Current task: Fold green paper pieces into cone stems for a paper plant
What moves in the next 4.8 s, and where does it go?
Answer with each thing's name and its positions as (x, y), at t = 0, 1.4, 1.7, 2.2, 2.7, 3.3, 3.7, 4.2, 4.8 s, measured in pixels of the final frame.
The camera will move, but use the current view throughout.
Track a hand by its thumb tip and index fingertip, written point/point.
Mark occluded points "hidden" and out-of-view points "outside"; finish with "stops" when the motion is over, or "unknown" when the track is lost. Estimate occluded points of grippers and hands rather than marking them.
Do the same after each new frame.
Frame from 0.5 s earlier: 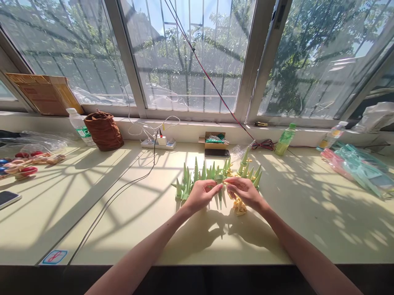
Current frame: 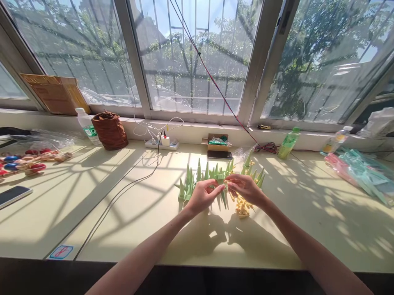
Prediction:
left hand: (225, 187)/(221, 193) (226, 196)/(220, 189) (226, 195)/(220, 191) (224, 188)/(221, 188) (225, 186)/(220, 199) (227, 194)/(223, 190) (221, 182)/(218, 194) (225, 189)/(221, 191) (225, 188)/(221, 188)
right hand: (227, 185)/(225, 183) (229, 184)/(234, 198) (228, 184)/(234, 199) (233, 182)/(238, 195) (230, 187)/(231, 195) (231, 184)/(233, 196) (232, 184)/(233, 192) (231, 185)/(231, 193) (231, 182)/(235, 196)

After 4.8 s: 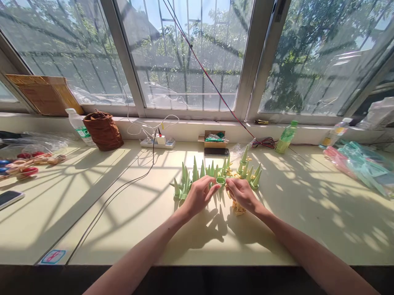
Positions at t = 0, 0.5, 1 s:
left hand: (221, 186)/(217, 186) (217, 181)/(212, 201) (223, 188)/(218, 193)

